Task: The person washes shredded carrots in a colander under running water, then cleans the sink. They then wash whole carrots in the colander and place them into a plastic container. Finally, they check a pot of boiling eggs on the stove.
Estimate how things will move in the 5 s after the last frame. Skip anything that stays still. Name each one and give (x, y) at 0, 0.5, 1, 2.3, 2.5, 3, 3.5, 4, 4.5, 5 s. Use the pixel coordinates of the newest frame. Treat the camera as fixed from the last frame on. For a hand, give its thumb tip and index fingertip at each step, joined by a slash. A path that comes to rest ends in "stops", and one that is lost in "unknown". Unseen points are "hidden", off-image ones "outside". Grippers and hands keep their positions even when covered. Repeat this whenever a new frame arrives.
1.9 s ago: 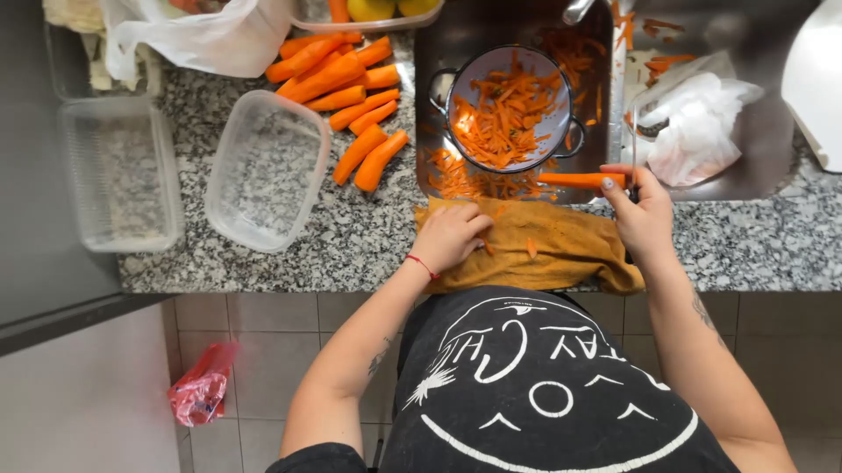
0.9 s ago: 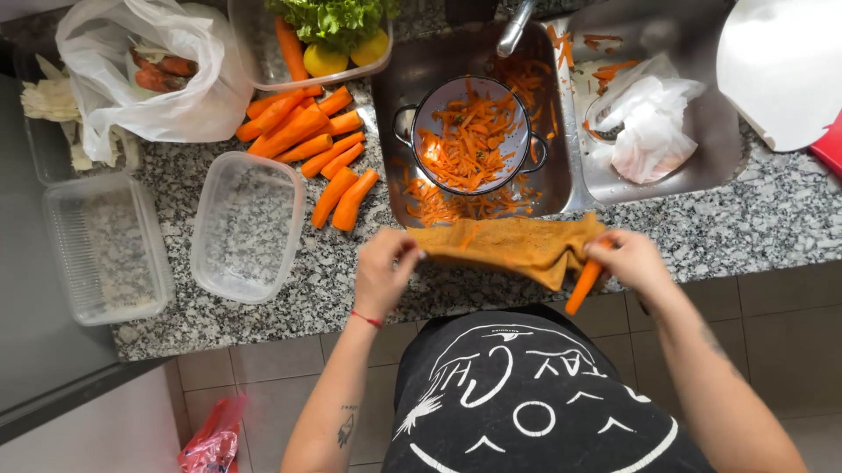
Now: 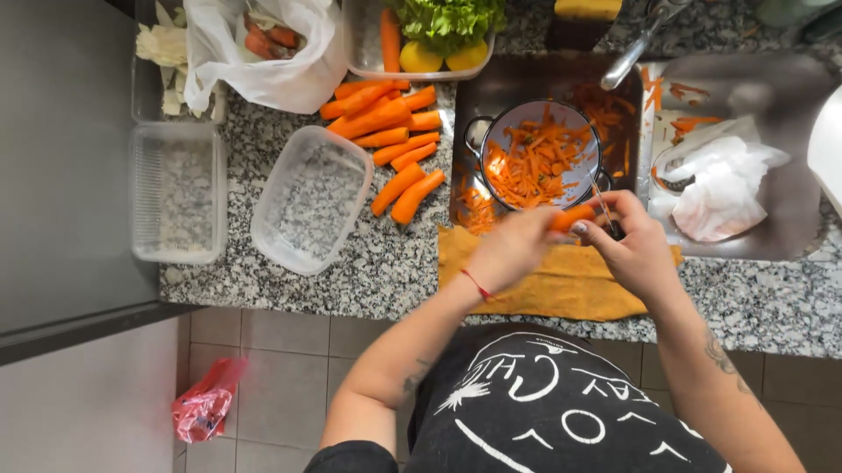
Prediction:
peeled carrot: (568, 219) (373, 101) (366, 97) (366, 97) (366, 97) hidden hidden hidden hidden hidden
small black-handled knife: (609, 218) (616, 200) (614, 190) (594, 187) (589, 213) (779, 289) (790, 298) stops
left hand: (561, 242)/(565, 219) (373, 102)/(359, 96) (423, 101)/(432, 87) (601, 200)/(598, 211) (566, 140)/(580, 154) (575, 150)/(552, 160) (587, 152)/(587, 149) (583, 156)/(583, 156) (568, 174)/(570, 171) (562, 172)/(565, 169)
right hand: (580, 223)/(589, 203) (599, 218)/(607, 227) (620, 219)/(623, 191) (602, 216)/(611, 199) (602, 244)/(608, 224) (745, 305)/(776, 288) (693, 96)/(711, 96) (661, 133)/(632, 133) (669, 133)/(665, 122) (657, 200)/(665, 177)

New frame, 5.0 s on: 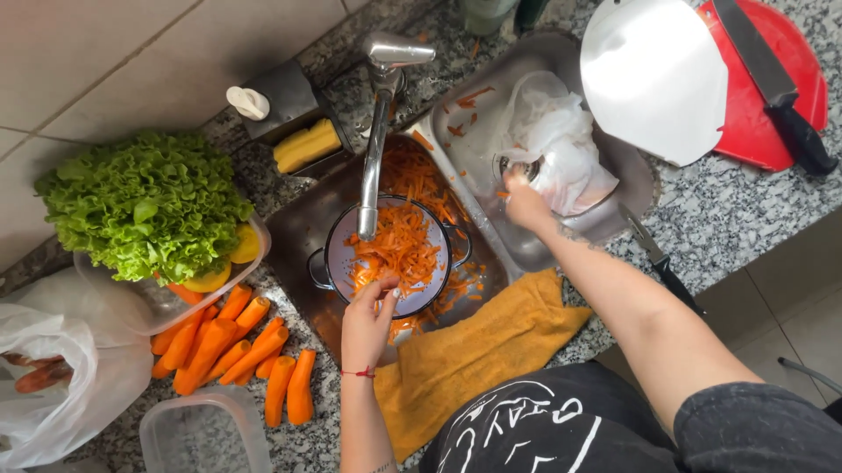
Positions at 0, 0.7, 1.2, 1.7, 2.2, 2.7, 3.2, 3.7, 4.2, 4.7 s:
left hand: (395, 290)/(398, 279) (397, 300)/(399, 288) (380, 290)/(387, 283) (395, 312)/(402, 301) (375, 314)/(381, 302) (385, 321)/(392, 308) (379, 324)/(386, 312) (377, 323)/(383, 311) (372, 331)/(377, 316) (372, 328)/(378, 313)
right hand: (511, 201)/(505, 173) (413, 215)/(411, 196) (445, 140)/(445, 114) (420, 238)/(400, 201) (451, 94)/(438, 95) (416, 183)/(417, 138) (450, 89)/(459, 49) (406, 76)/(399, 54) (381, 162)/(380, 149) (393, 92)/(365, 99)

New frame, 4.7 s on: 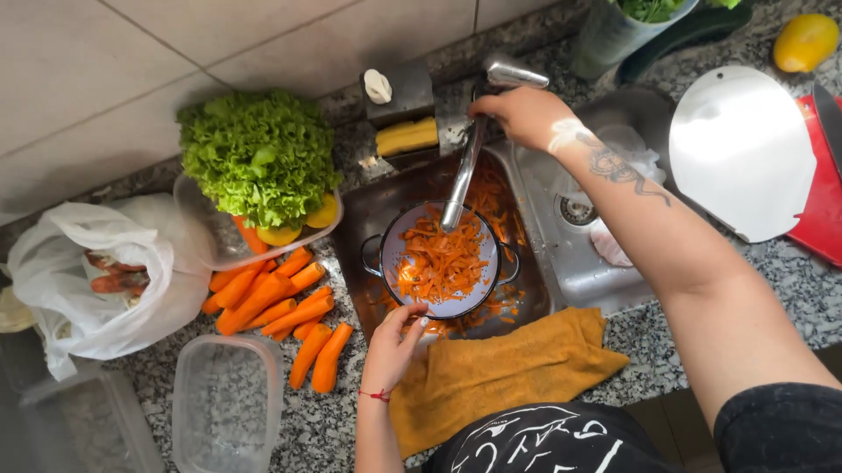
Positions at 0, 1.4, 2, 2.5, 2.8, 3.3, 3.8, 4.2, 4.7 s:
black-rimmed enamel colander: (439, 259) (439, 259) (442, 253) (486, 257) (520, 305) (607, 319) (675, 277) (682, 285) (688, 287)
handful of carrot peels: hidden hidden (422, 322) (422, 322) (422, 322) (422, 322) (422, 322) (486, 296) (444, 297)
left hand: (421, 320)/(428, 309) (350, 305)/(384, 264) (453, 413)/(459, 387) (419, 341)/(411, 330) (408, 254)/(374, 243) (493, 180)/(470, 169) (451, 198)/(426, 180) (499, 240)/(498, 238) (498, 168)/(484, 152)
right hand: (501, 111)/(471, 112) (447, 302)/(434, 287) (484, 268)/(497, 255) (535, 285)/(545, 286) (568, 336)/(575, 350) (648, 364)/(648, 362) (699, 336)/(699, 334) (707, 342)/(709, 345) (715, 344)/(715, 349)

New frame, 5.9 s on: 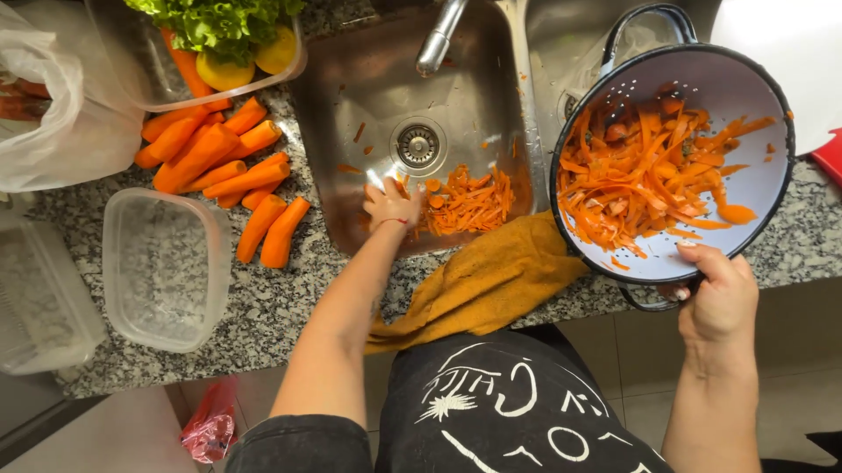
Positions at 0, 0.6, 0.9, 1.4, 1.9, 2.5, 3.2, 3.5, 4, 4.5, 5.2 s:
black-rimmed enamel colander: (672, 163) (675, 151) (631, 119) (587, 116) (573, 121) (586, 125) (713, 165) (705, 164) (745, 169) (807, 184) (765, 170)
handful of carrot peels: (463, 204) (517, 185) (507, 175) (452, 138) (568, 117) (579, 130) (689, 184) stops
left hand: (420, 184)/(392, 179) (525, 144)/(514, 153) (518, 154)/(504, 142) (473, 142)/(453, 100) (586, 146)/(611, 143) (563, 147)/(586, 135) (469, 125)/(467, 89) (497, 142)/(497, 145) (512, 143)/(510, 136) (552, 180)/(552, 151) (528, 146)/(512, 121)
right hand: (686, 252)/(705, 262) (692, 234)/(717, 243) (662, 194)/(690, 198) (629, 171)/(640, 174) (614, 172)/(624, 177) (628, 182)/(642, 186) (729, 239)/(751, 254) (722, 241)/(747, 255) (756, 246)/(780, 266) (794, 274)/(825, 306) (771, 259)/(803, 284)

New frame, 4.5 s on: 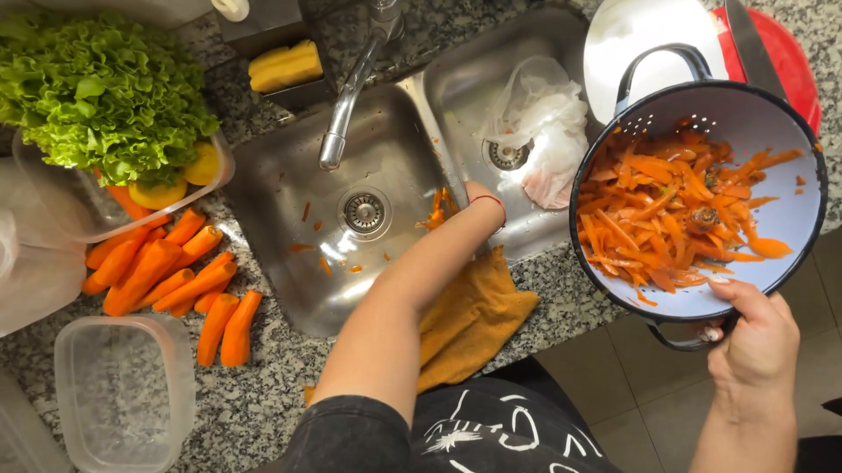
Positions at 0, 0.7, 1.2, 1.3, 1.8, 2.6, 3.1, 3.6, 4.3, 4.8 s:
black-rimmed enamel colander: (699, 200) (658, 195) (656, 204) (655, 206) (644, 206) (634, 205) (590, 188) (536, 192) (572, 190) (582, 191)
left hand: (496, 222)/(491, 195) (453, 208)/(440, 183) (448, 227)/(434, 188) (452, 244)/(444, 212) (439, 271)/(433, 241) (449, 197)/(454, 213) (402, 197)/(413, 193) (583, 246)/(535, 197) (329, 266)/(321, 235) (337, 280)/(335, 288)
right hand: (713, 282)/(746, 307) (686, 273)/(720, 292) (688, 284)/(721, 302) (686, 284)/(721, 302) (680, 282)/(719, 299) (671, 276)/(703, 288) (632, 255)/(661, 260) (582, 247)/(601, 250) (610, 254)/(631, 271) (622, 257)/(653, 269)

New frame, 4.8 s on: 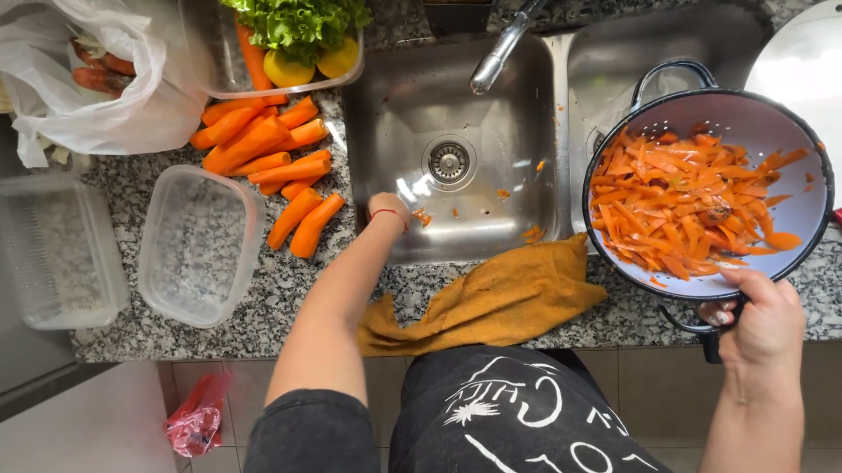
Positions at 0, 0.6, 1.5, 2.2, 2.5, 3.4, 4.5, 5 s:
black-rimmed enamel colander: (708, 194) (740, 218) (728, 224) (713, 219) (724, 227) (722, 230) (724, 229) (695, 212)
left hand: (405, 214)/(398, 222) (490, 221)/(486, 231) (515, 192)/(520, 191) (483, 210)/(488, 226) (524, 189)/(525, 207) (503, 179)/(493, 144) (564, 136)/(550, 152) (686, 180)/(676, 172)
right hand: (726, 272)/(759, 293) (754, 296)/(789, 320) (744, 301)/(781, 321) (735, 295)/(771, 317) (743, 301)/(776, 321) (743, 305)/(773, 323) (749, 301)/(782, 322) (717, 281)/(737, 290)

